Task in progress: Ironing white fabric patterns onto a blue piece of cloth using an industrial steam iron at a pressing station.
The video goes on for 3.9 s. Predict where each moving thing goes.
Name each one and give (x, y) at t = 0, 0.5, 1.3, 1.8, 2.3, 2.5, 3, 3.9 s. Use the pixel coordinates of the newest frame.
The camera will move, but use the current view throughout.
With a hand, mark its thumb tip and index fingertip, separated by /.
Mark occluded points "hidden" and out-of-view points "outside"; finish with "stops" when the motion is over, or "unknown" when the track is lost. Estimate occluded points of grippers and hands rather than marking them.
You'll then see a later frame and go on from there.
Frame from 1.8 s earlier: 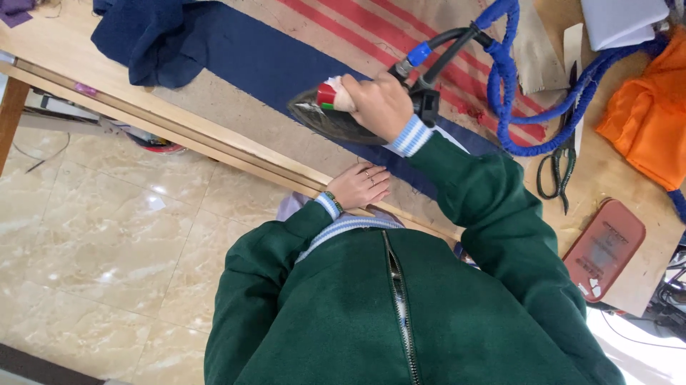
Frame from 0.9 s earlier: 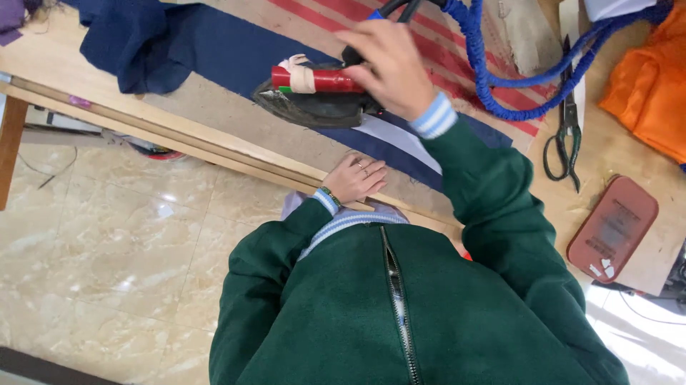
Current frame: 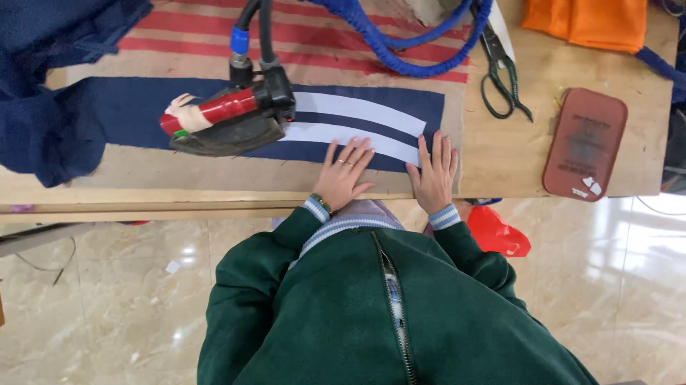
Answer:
steam iron with red handle: (229, 118) (229, 118) (229, 118) (229, 118) (229, 118) (229, 118) (241, 120) (245, 121)
left hand: (379, 182)/(376, 149) (392, 184)/(389, 144) (399, 185)/(399, 150) (391, 183)/(392, 158) (325, 192)/(326, 185) (292, 197)/(294, 192) (257, 200)/(258, 197) (260, 189)/(260, 187)
right hand: (407, 162)/(420, 136) (420, 169)/(435, 143) (422, 170)/(434, 144) (421, 166)/(432, 140) (288, 147)/(285, 106) (199, 138)/(172, 110) (200, 140)/(199, 114) (210, 140)/(203, 115)

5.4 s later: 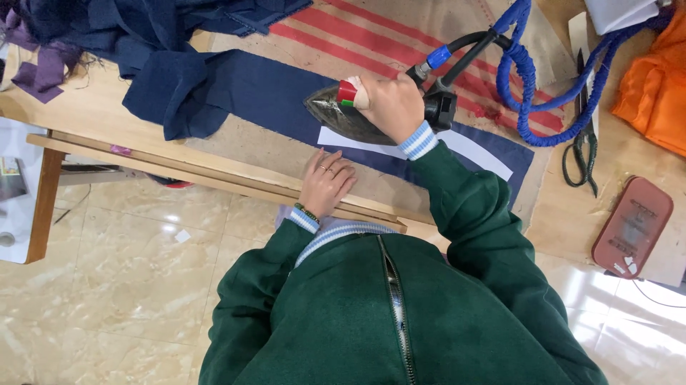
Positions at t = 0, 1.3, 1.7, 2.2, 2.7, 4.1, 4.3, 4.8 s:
steam iron with red handle: (379, 109) (382, 135) stops
left hand: (355, 175)/(352, 172) (362, 184)/(361, 181) (360, 181)/(361, 176) (364, 170)/(363, 144) (398, 164)/(397, 127) (396, 166)/(396, 129) (396, 166)/(397, 129) (391, 164)/(389, 128)
right hand: (352, 95)/(366, 87) (362, 138)/(367, 124) (360, 138)/(366, 123) (361, 139)/(364, 121) (359, 129)/(374, 134) (361, 129)/(368, 123) (361, 128)/(368, 122) (360, 130)/(373, 130)

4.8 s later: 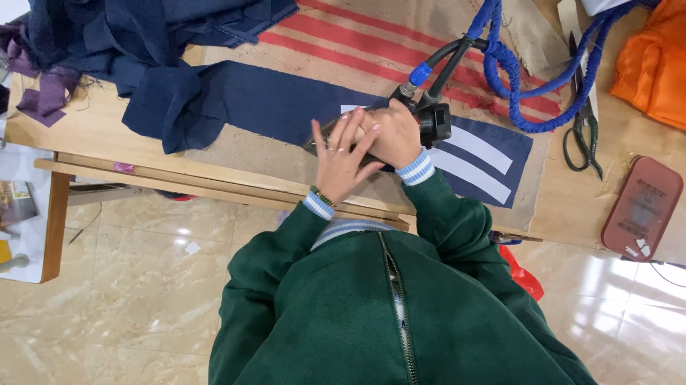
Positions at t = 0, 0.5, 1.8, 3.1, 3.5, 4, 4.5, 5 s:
steam iron with red handle: (375, 133) (375, 132) (472, 176) (365, 130) (336, 123) (343, 124) stops
left hand: (387, 161)/(381, 126) (291, 153)/(275, 135) (343, 165)/(335, 139) (322, 164)/(309, 154) (319, 164)/(308, 157) (351, 197)/(349, 191) (404, 217)/(395, 211) (406, 218)/(399, 212)
right hand: (354, 130)/(367, 129) (355, 128)/(359, 117) (455, 172)/(468, 156) (342, 126)/(347, 117) (312, 116)/(312, 107) (318, 107)/(312, 100) (317, 103)/(317, 104) (316, 104)/(319, 106)

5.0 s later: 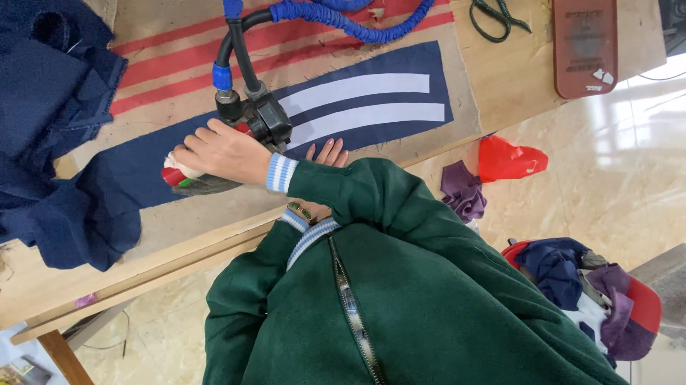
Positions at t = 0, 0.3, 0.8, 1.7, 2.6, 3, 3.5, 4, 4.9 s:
steam iron with red handle: (228, 151) (228, 150) (229, 150) (230, 149) (231, 152) (236, 154) (291, 132) (309, 125) (239, 149)
left hand: (357, 188)/(348, 185) (356, 191)/(348, 188) (357, 188)/(349, 184) (355, 193)/(348, 188) (347, 195)/(339, 183) (343, 198)/(337, 183) (344, 199)/(337, 188) stops
right hand: (184, 149)/(185, 151) (185, 148)/(186, 151) (188, 153)/(184, 152) (187, 149)/(185, 150) (215, 174)/(187, 153) (221, 154)/(201, 148) (284, 137)/(262, 125) (303, 132)/(283, 118) (216, 157)/(207, 143)

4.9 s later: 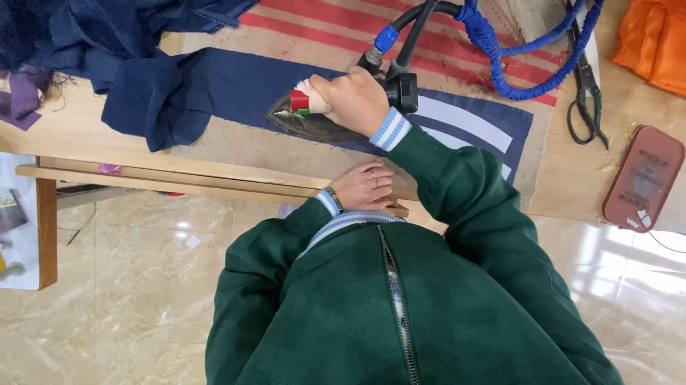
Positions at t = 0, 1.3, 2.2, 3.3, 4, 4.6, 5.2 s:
steam iron with red handle: (341, 109) (339, 93) (340, 93) (354, 112) stops
right hand: (317, 105)/(320, 89) (331, 68)/(326, 53) (330, 68)/(328, 59) (326, 111)/(331, 90) (373, 65)/(341, 67) (403, 134)/(390, 85) (326, 109)/(333, 91)

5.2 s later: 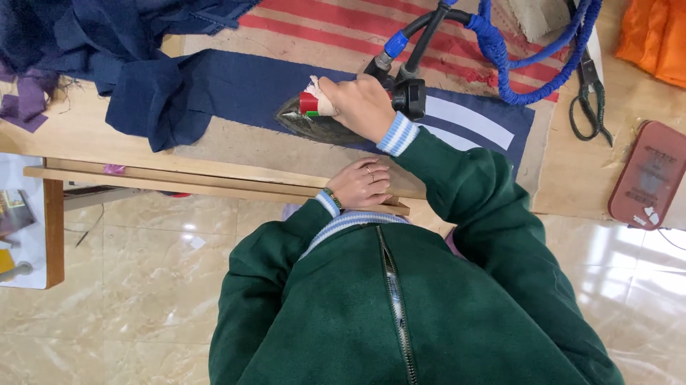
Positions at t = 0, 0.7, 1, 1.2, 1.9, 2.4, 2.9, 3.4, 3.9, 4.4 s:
steam iron with red handle: (349, 110) (439, 124) (473, 129) (472, 126) (439, 102) (440, 102) (440, 103) (444, 114) stops
left hand: (392, 195)/(388, 187) (392, 196)/(389, 186) (392, 193)/(390, 185) (392, 193)/(388, 183) (391, 182)/(392, 165) (391, 182)/(392, 168) (391, 181)/(392, 168) (391, 182)/(392, 170) (391, 182)/(390, 177) (391, 183)/(390, 179)
right hand: (324, 108)/(330, 90) (429, 123)/(428, 103) (463, 121)/(471, 113) (462, 115)/(473, 111) (421, 86)/(436, 74) (422, 85)/(437, 74) (417, 86)/(435, 78) (424, 104)/(431, 86) (424, 104)/(437, 95) (423, 102)/(436, 93)

